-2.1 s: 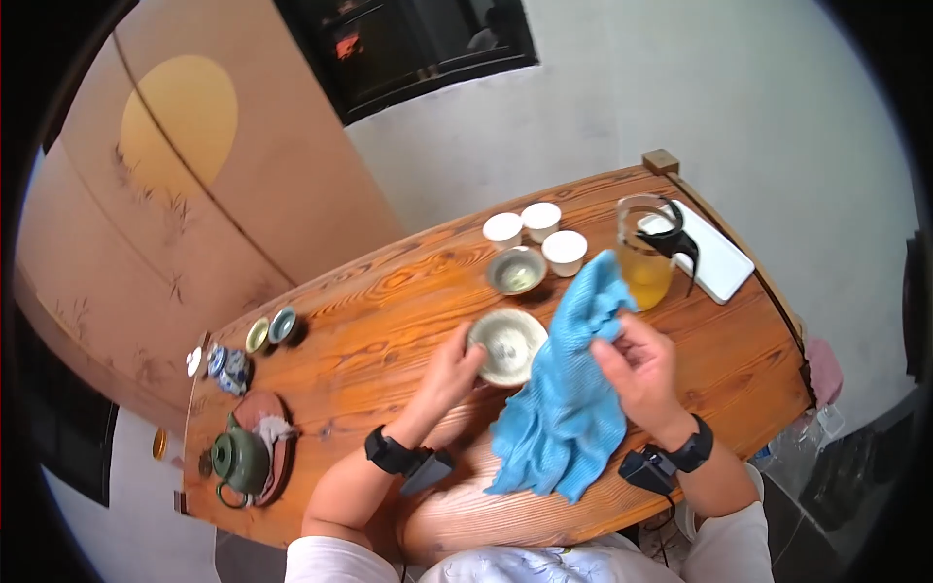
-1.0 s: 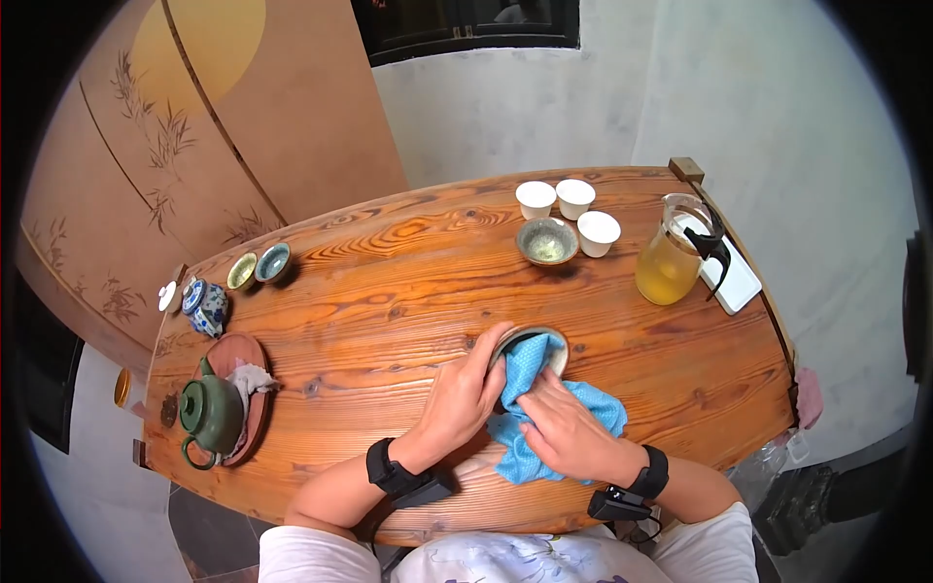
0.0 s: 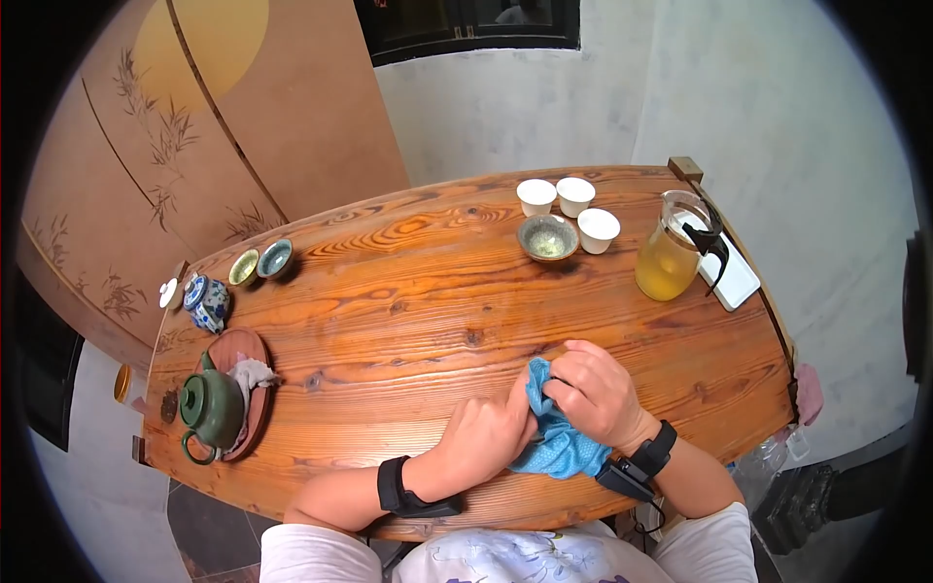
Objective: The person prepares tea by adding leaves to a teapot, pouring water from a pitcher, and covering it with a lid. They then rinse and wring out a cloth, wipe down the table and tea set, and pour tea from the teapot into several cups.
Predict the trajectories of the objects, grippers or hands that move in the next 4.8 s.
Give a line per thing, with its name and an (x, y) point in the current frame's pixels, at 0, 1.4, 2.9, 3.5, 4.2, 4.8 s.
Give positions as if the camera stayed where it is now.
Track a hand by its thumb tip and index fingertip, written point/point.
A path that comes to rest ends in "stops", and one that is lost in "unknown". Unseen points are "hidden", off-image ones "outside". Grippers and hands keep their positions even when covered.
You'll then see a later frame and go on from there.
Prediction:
blue cloth: (554, 434) (554, 444) (546, 457) (534, 431) (545, 441) (569, 443)
cream speckled tea bowl: hidden (548, 382) (599, 279) stops
teal glazed tea bowl: (276, 259) (276, 259) (276, 259) (276, 259) (552, 149) (736, 190)
left hand: (528, 412)/(526, 374) (515, 393)/(519, 377) (562, 270)/(561, 289) (266, 262)/(276, 274) (512, 153)/(521, 160) (689, 176)/(706, 154)
right hand: (555, 393)/(549, 382) (562, 388)/(559, 360) (535, 427)/(551, 413) (534, 408)/(533, 365) (528, 409)/(518, 383) (555, 382)/(557, 369)

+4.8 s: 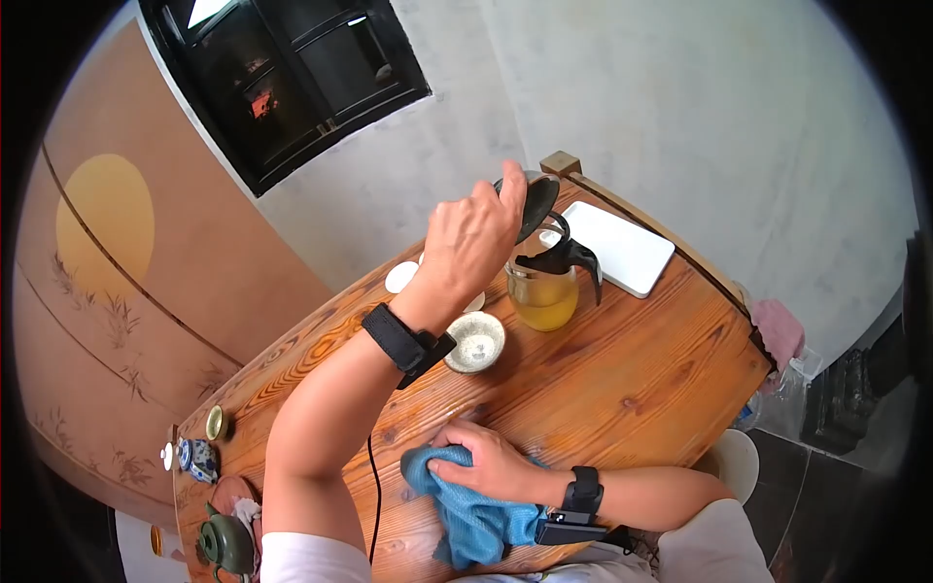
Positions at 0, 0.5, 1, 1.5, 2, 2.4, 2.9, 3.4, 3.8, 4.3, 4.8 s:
blue cloth: (472, 513) (455, 461) (442, 457) (458, 481) (447, 480) (445, 506) (460, 505) (462, 502) (461, 505) (467, 498) (462, 497)
teal glazed tea bowl: (531, 201) (389, 400) (386, 494) (390, 471) (401, 482) (410, 509) (401, 499) (399, 485) (409, 499) (401, 465) (326, 346)
left hand: (493, 208)/(501, 172) (379, 400)/(388, 386) (404, 467)/(410, 446) (406, 471)/(408, 439) (406, 468)/(403, 448) (424, 496)/(411, 478) (406, 484)/(400, 455) (406, 475)/(395, 463) (410, 483)/(403, 478) (400, 462)/(394, 460) (324, 352)/(334, 358)
right hand: (434, 466)/(440, 450) (455, 419)/(461, 401) (419, 514)/(414, 469) (441, 511)/(444, 494) (435, 448)/(436, 432) (436, 478)/(416, 470) (438, 466)/(431, 445) (449, 453)/(441, 435) (443, 475)/(428, 454) (432, 451)/(432, 443) (425, 480)/(428, 462)

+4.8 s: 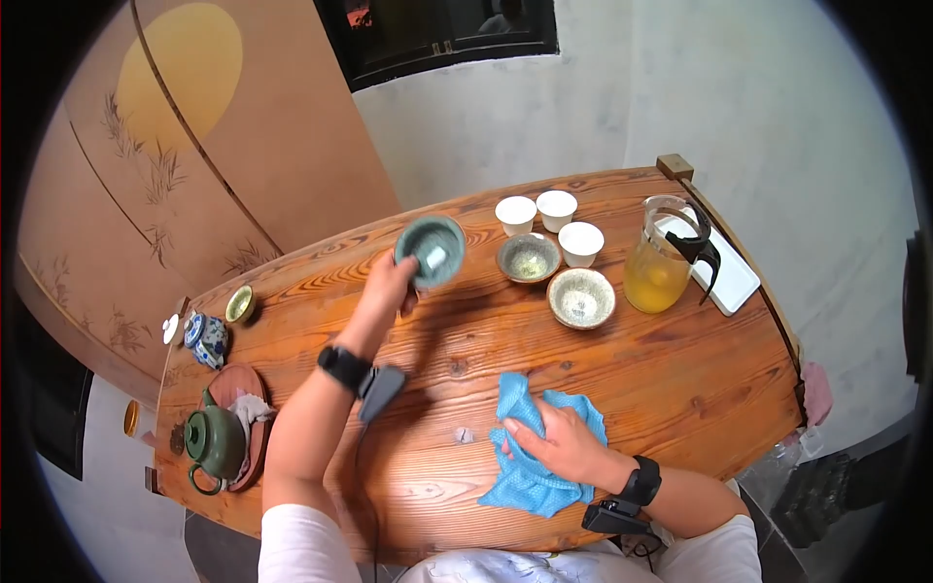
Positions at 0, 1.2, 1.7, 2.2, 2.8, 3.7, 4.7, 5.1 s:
blue cloth: (539, 455) (525, 456) (520, 452) (532, 448) (552, 452) (564, 449) (525, 436) (510, 467)
teal glazed tea bowl: (430, 251) (478, 201) stops
yellow-green tea bowl: (241, 305) (241, 305) (238, 304) (282, 248) (617, 159) (664, 168) (483, 410) (456, 426)
left hand: (416, 258)/(424, 267) (304, 234)/(308, 246) (234, 308)/(235, 325) (274, 263)/(282, 264) (586, 155)/(590, 161) (631, 162)/(630, 139) (462, 430)/(475, 427) (428, 428)/(443, 395)
right hand: (509, 428)/(508, 408) (508, 429)/(508, 432) (511, 426)/(509, 429) (501, 438)/(502, 423) (520, 432)/(527, 412) (551, 402)/(571, 385) (461, 485)/(478, 455) (531, 416)/(509, 416)

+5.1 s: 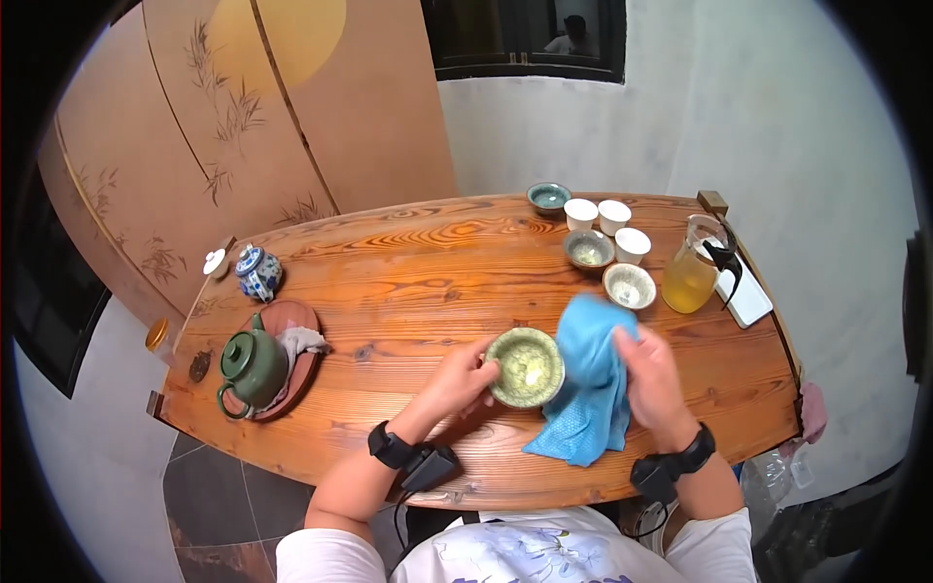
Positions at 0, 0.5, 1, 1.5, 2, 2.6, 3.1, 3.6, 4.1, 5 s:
blue cloth: (589, 382) (537, 395) (548, 404) (548, 393) (549, 396) (539, 389) (510, 347) (520, 346) (467, 259) (519, 325)
yellow-green tea bowl: (523, 367) (502, 389) (518, 377) (510, 357) (510, 365) (362, 288) stops
left hand: (499, 366)/(513, 341) (501, 380)/(506, 359) (499, 401)/(505, 368) (502, 369)/(500, 346) (499, 364)/(493, 338) (346, 295)/(348, 292) (337, 291)/(317, 281) (534, 357)/(542, 301) (494, 231)/(464, 208) (561, 339)/(580, 298)
right hand: (613, 336)/(593, 339) (539, 360)/(519, 327) (551, 369)/(537, 351) (553, 359)/(547, 332) (552, 359)/(549, 334) (525, 350)/(512, 315) (523, 321)/(518, 279) (597, 362)/(592, 317) (617, 373)/(609, 336) (630, 345)/(621, 345)

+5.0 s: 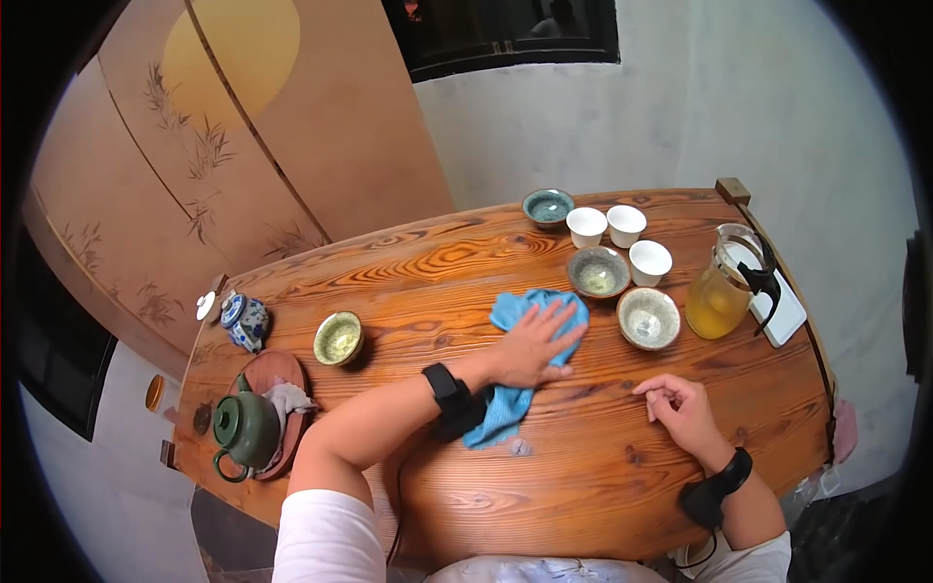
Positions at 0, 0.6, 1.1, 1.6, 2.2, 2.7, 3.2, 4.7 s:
blue cloth: (522, 364) (478, 384) (480, 333) (538, 502) (503, 455) stops
yellow-green tea bowl: (338, 338) (338, 338) (338, 338) (338, 338) (338, 338) (338, 338) (338, 338) (392, 250)
left hand: (570, 384)/(590, 335) (502, 364)/(512, 322) (517, 321)/(505, 279) (564, 535)/(599, 500) (392, 380)/(393, 362) (401, 390)/(406, 385) (314, 358)/(305, 356) (376, 256)/(377, 257)
right hand: (649, 396)/(638, 395) (652, 393)/(641, 393) (648, 391)/(636, 391) (650, 389)/(638, 390) (572, 366)/(559, 371) (558, 397)/(552, 394) (561, 400)/(553, 395) (554, 396)/(545, 402)

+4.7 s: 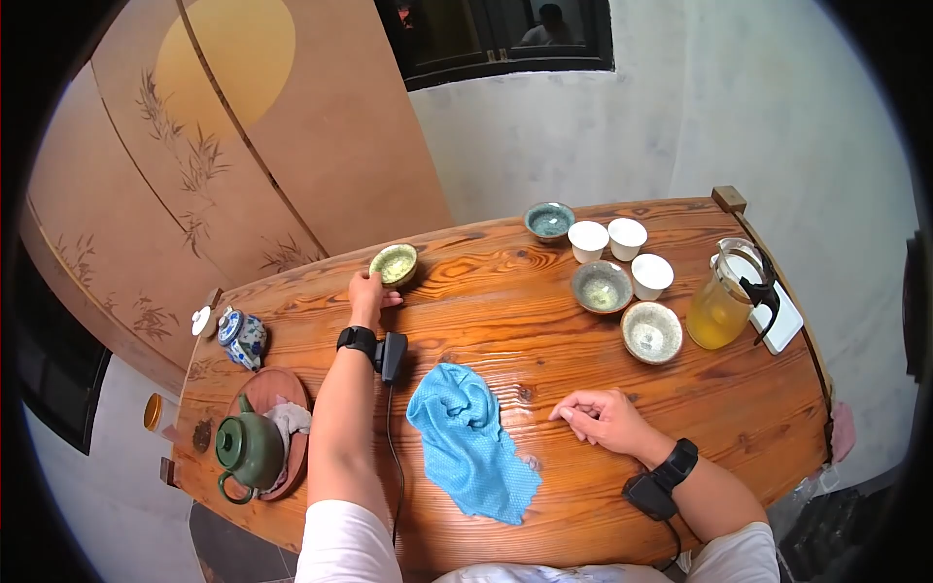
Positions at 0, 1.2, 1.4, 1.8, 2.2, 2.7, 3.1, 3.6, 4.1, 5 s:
teal glazed tea bowl: (550, 222) (550, 222) (550, 222) (553, 220) (521, 231) (448, 251) stops
grey glazed tea bowl: (601, 287) (601, 287) (601, 287) (601, 287) (601, 287) (601, 287) (601, 287) (601, 287) (603, 286) (507, 236)
left hand: (376, 272)/(377, 273) (541, 383)/(545, 387) (544, 368)/(542, 369) (546, 238)/(548, 222) (522, 254)/(515, 254) (453, 277)/(446, 275) (406, 284)/(399, 268) (404, 277)/(402, 270) (589, 317)/(588, 308) (512, 263)/(503, 260)

